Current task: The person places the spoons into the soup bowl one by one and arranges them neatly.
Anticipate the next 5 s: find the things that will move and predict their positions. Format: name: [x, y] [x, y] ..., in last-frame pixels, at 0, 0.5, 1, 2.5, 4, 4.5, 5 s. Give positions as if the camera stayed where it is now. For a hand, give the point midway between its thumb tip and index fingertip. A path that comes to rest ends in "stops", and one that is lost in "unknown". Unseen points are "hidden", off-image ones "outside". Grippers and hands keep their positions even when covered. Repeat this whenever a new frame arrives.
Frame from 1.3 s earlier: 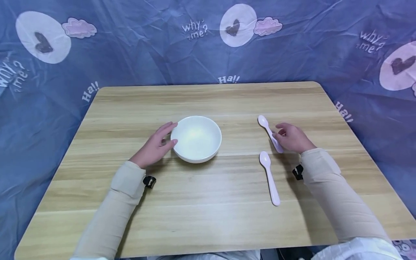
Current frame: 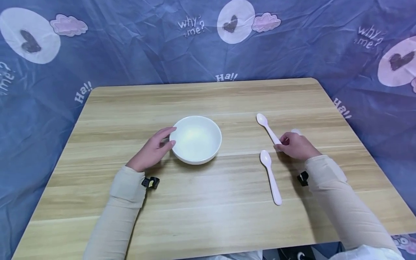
pink plastic spoon: [270, 131] [269, 131] [269, 131] [275, 118] [259, 117] [251, 119] [245, 120]
right hand: [283, 147] [283, 146] [285, 144] [297, 116] [285, 113] [277, 114] [272, 115]

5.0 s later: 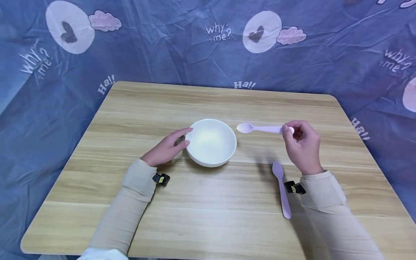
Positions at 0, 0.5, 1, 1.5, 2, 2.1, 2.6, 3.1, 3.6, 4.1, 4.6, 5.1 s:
pink plastic spoon: [265, 129] [260, 130] [255, 132] [247, 136] [238, 139] [236, 139] [228, 141] [220, 142] stops
right hand: [293, 127] [287, 128] [281, 129] [270, 132] [260, 135] [258, 135] [248, 136] [241, 136] [238, 136] [252, 138] [274, 148] [292, 165]

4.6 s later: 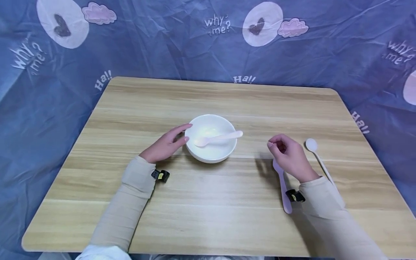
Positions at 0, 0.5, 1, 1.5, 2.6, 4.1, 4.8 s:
pink plastic spoon: [283, 185] [283, 185] [283, 185] [283, 185] [284, 188] [297, 173] [297, 167]
right hand: [274, 144] [293, 161] [303, 177] [299, 188] [292, 201] [315, 173] [317, 164]

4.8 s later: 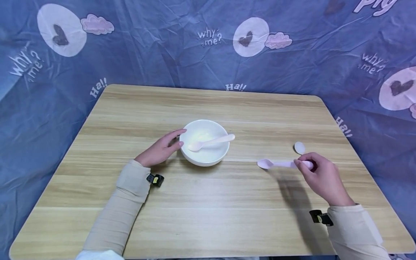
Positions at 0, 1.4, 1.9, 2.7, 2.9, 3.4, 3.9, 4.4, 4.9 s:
pink plastic spoon: [285, 164] [262, 153] [254, 148] [241, 146] [236, 147] [225, 149] [217, 149] [214, 149] [213, 146]
right hand: [304, 163] [284, 149] [275, 144] [261, 141] [255, 142] [243, 144] [234, 143] [231, 143] [251, 143]

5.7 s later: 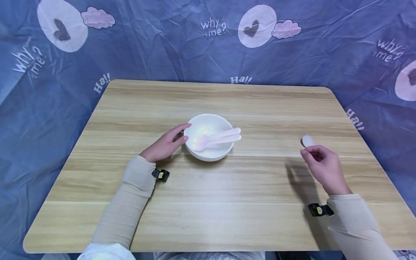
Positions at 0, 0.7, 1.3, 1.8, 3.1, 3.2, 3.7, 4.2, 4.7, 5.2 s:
long thin gray spoon: [318, 160] [318, 160] [318, 160] [318, 160] [315, 159] [314, 159] [316, 155] [323, 150] [326, 143] [325, 138]
right hand: [309, 152] [328, 163] [336, 171] [332, 177] [330, 180] [330, 179] [336, 172] [347, 158] [351, 147] [351, 136]

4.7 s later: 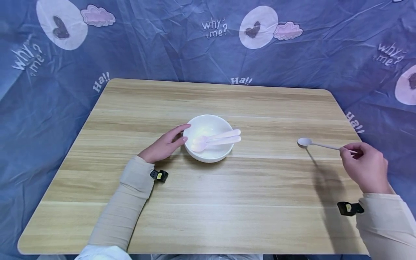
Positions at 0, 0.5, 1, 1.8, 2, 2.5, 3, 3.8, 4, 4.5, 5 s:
long thin gray spoon: [327, 147] [326, 142] [324, 140] [315, 132] [311, 130] [303, 125] [292, 120] [274, 119] [270, 118] [261, 120] [250, 121]
right hand: [351, 150] [351, 140] [351, 137] [342, 129] [337, 127] [329, 121] [319, 117] [300, 114] [295, 114] [284, 115] [276, 117]

